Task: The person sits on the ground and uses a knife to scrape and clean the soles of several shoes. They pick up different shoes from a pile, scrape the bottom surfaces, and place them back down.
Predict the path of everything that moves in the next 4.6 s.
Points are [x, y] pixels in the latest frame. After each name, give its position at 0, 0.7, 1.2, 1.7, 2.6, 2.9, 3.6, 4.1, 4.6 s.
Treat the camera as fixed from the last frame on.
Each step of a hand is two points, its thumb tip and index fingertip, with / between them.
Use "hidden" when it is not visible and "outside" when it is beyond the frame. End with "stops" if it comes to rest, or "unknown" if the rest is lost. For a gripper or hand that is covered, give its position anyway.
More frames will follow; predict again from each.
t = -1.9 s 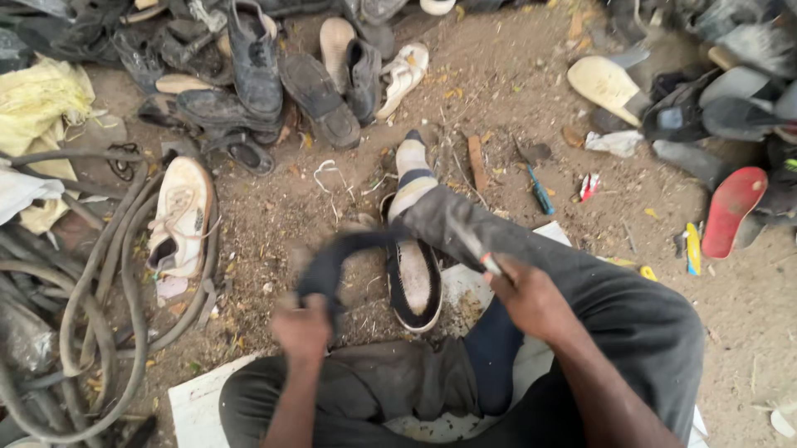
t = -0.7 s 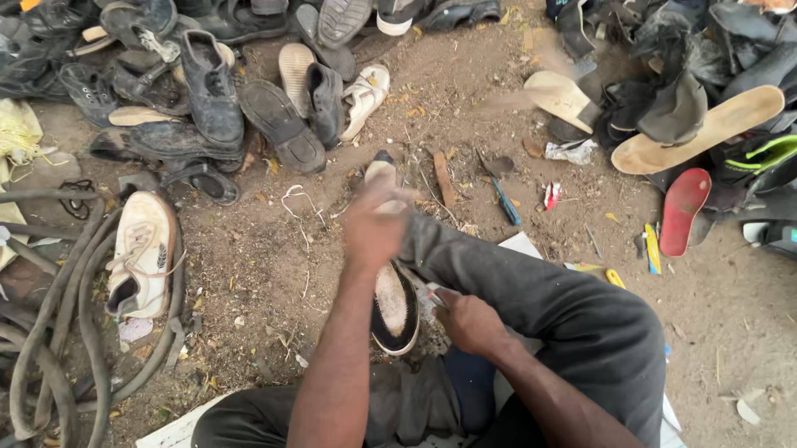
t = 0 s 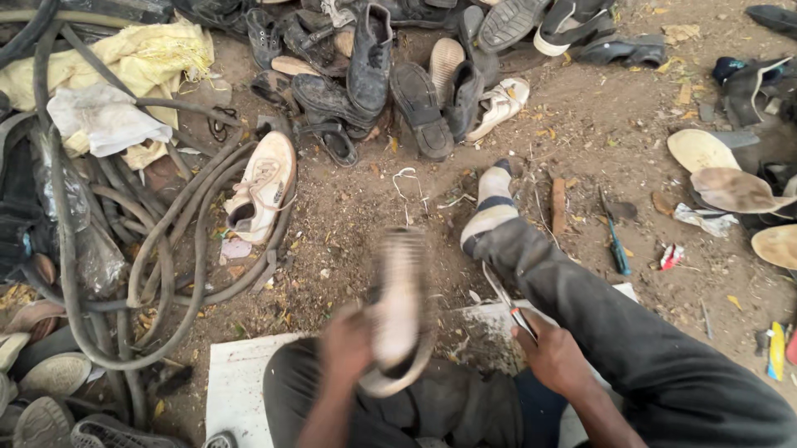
knife: [513, 311] [465, 349] [455, 328] [494, 308] [455, 315] [433, 309] [421, 338] [452, 339] [444, 380]
small black strap shoe: [331, 139] [344, 139] [388, 232] [436, 248] [433, 255] [429, 257] [425, 258] [440, 281] [440, 299]
left hand: [370, 324]/[369, 312] [372, 153]/[344, 148] [362, 264]/[355, 262] [433, 277]/[424, 260] [432, 278]/[425, 274] [422, 277]/[416, 271] [424, 283]/[420, 284] [447, 299]/[441, 305] [442, 298]/[441, 305]
right hand: [515, 330]/[519, 311] [466, 362]/[462, 335] [457, 342]/[460, 323] [494, 330]/[499, 312] [454, 328]/[462, 306] [435, 311]/[435, 321] [419, 339]/[416, 337] [450, 361]/[450, 350] [437, 383]/[439, 367]

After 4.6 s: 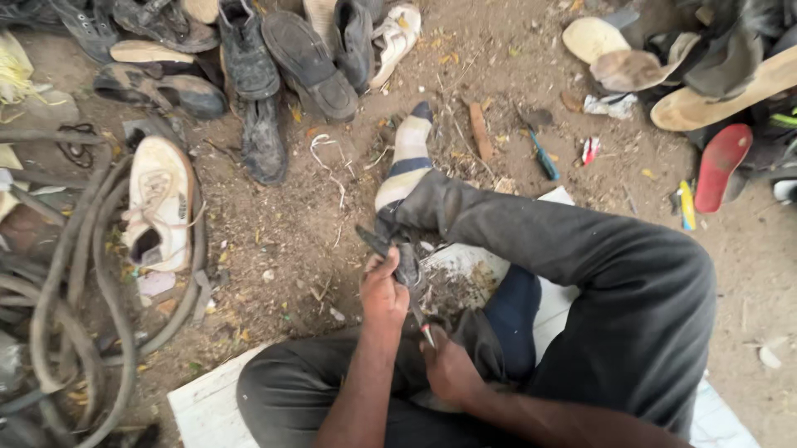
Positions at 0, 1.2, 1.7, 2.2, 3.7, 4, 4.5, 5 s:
knife: [425, 329] [410, 309] [432, 313] [428, 274] [407, 254] [406, 271] [413, 297] [412, 273]
small black strap shoe: [396, 255] [418, 224] [374, 262] [371, 252] [369, 239] [360, 244] [378, 246] [385, 239]
left hand: [399, 253]/[401, 260] [426, 257]/[418, 246] [404, 249]/[403, 243] [396, 233]/[391, 231] [378, 232]/[377, 228] [366, 231]/[367, 233] [394, 263]/[372, 245] [398, 264]/[389, 259]
right hand: [420, 334]/[417, 318] [402, 316]/[403, 325] [427, 323]/[426, 331] [430, 287]/[430, 297] [414, 274]/[417, 267] [415, 290]/[417, 283] [410, 303]/[414, 298] [415, 278]/[418, 281]

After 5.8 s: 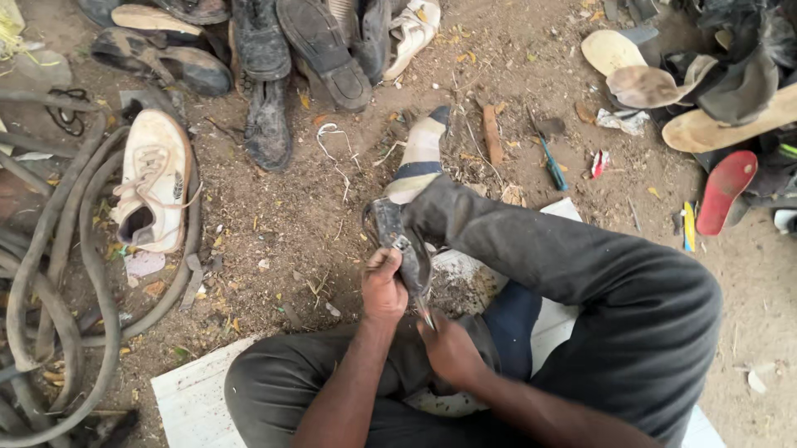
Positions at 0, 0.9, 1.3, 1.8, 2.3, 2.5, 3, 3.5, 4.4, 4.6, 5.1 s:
knife: [426, 316] hidden hidden [413, 299] [413, 287] [414, 282] [414, 272] [418, 298] [426, 259] [410, 284] [413, 286]
black loafer: [324, 52] [324, 52] [324, 52] [324, 52] [324, 52] [324, 52] [324, 52] [324, 52] [324, 52] [324, 52] [341, 107]
left hand: [393, 253]/[396, 258] [378, 270]/[351, 256] [385, 289]/[357, 280] [355, 293]/[345, 304] [373, 307]/[370, 319] [316, 380]/[321, 369] [385, 247]/[370, 249] [453, 194]/[427, 180] [162, 368]/[160, 354] [313, 236]/[281, 221] [350, 158]/[327, 137]
right hand: [420, 330]/[425, 326] [419, 288]/[413, 268] [419, 297]/[419, 292] [421, 299]/[416, 293] [437, 321]/[425, 299] [436, 324]/[423, 303] [425, 290]/[423, 276] [417, 313]/[418, 303] [431, 286]/[432, 259] [417, 304]/[418, 284] [423, 307]/[420, 283]

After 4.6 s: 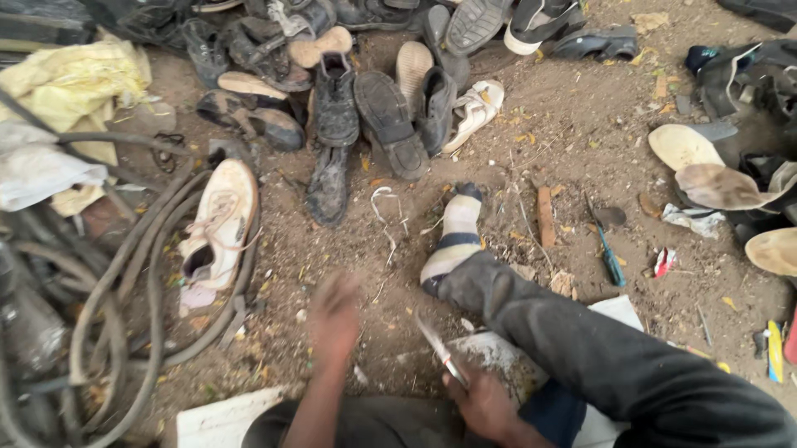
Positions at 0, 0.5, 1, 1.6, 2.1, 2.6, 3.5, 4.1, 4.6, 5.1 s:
knife: [443, 355] [446, 356] [458, 333] [455, 365] [427, 315] [445, 346] [445, 370] [455, 386] [437, 383] [457, 395]
black loafer: [391, 124] [401, 179] [376, 279] [425, 279] [424, 290] [421, 303] [437, 317] [457, 322] [457, 324] [449, 316]
left hand: [355, 293]/[327, 274] [402, 225]/[383, 201] [382, 323]/[362, 316] [413, 305]/[414, 294] [417, 335]/[417, 323] [420, 333]/[415, 334] [437, 340]/[433, 333] [450, 335]/[451, 330] [446, 338]/[451, 332] [445, 355]/[445, 352]
right hand: [449, 379]/[452, 356] [454, 383]/[454, 355] [459, 363]/[463, 335] [467, 401]/[469, 364] [453, 355]/[450, 330] [460, 374]/[455, 343] [443, 396]/[444, 380] [447, 397]/[447, 400] [435, 396]/[434, 393] [457, 411]/[461, 419]

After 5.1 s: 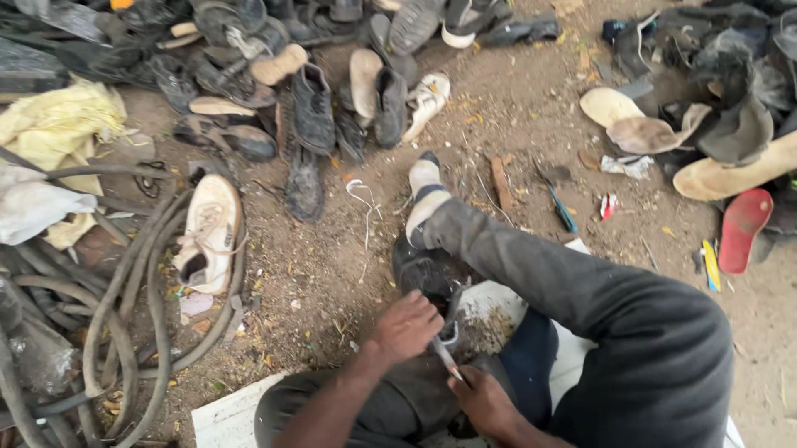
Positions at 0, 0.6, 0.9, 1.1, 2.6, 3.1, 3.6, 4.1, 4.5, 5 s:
knife: [448, 361] [458, 301] [459, 318] [439, 315] hidden [433, 352] [454, 355] [469, 393] [487, 396] [425, 275]
black loafer: [426, 284] [392, 280] [393, 280] [392, 280] [410, 296] [417, 288] [433, 294] [452, 314] [456, 312] [449, 330]
left hand: [430, 324]/[430, 321] [444, 279]/[431, 285] [430, 275]/[422, 287] [410, 270]/[411, 276] [411, 290]/[407, 290] [419, 320]/[393, 295] [439, 315]/[412, 307] [434, 307]/[432, 309] [420, 318]/[421, 317] [419, 283]/[405, 284]
right hand: [450, 375]/[455, 383] [458, 312]/[460, 306] [458, 326]/[455, 316] [440, 324]/[443, 315] [427, 349]/[426, 335] [433, 365]/[437, 363] [459, 381]/[464, 381] [464, 406]/[470, 393] [500, 427]/[487, 407] [430, 296]/[431, 286]

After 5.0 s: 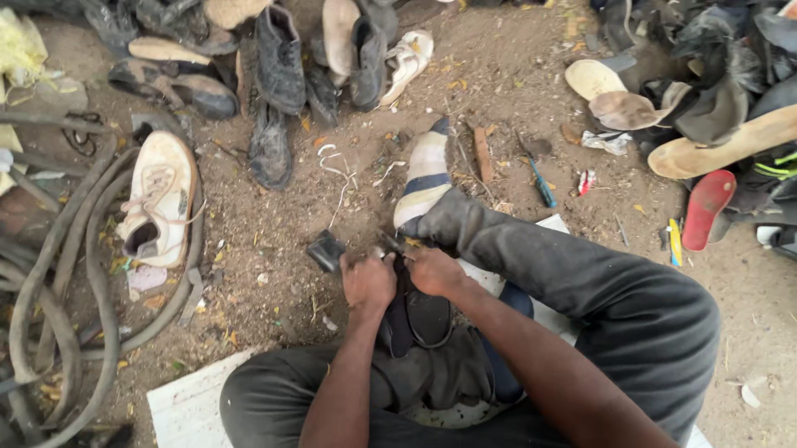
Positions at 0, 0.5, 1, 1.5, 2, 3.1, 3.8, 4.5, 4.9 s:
knife: [398, 246] [407, 281] [418, 325] [430, 333] [458, 374] [426, 308] [443, 271] [444, 281] [445, 286]
black loafer: [423, 302] [421, 283] [421, 283] [419, 289] [429, 305] [429, 305] [234, 382] hidden hidden
black leather upper with insole: hidden hidden hidden hidden [376, 436] [491, 90] [585, 130] stops
dusty black lace-up shoe: [280, 59] [280, 59] [280, 59] [280, 59] [280, 59] [280, 59] [280, 59] [271, 47] [346, 228]
left hand: [393, 255]/[379, 255] [386, 264]/[379, 270] [388, 322]/[375, 322] [380, 394]/[371, 394] [398, 419]/[388, 420] [458, 242]/[454, 214] [245, 357]/[240, 356] [288, 101]/[280, 117] [401, 275]/[387, 263]
right hand: [404, 268]/[404, 257] [418, 310]/[419, 300] [434, 342]/[425, 321] [459, 363]/[442, 338] [495, 399]/[474, 376] [426, 318]/[421, 298] [447, 303]/[446, 280] unknown

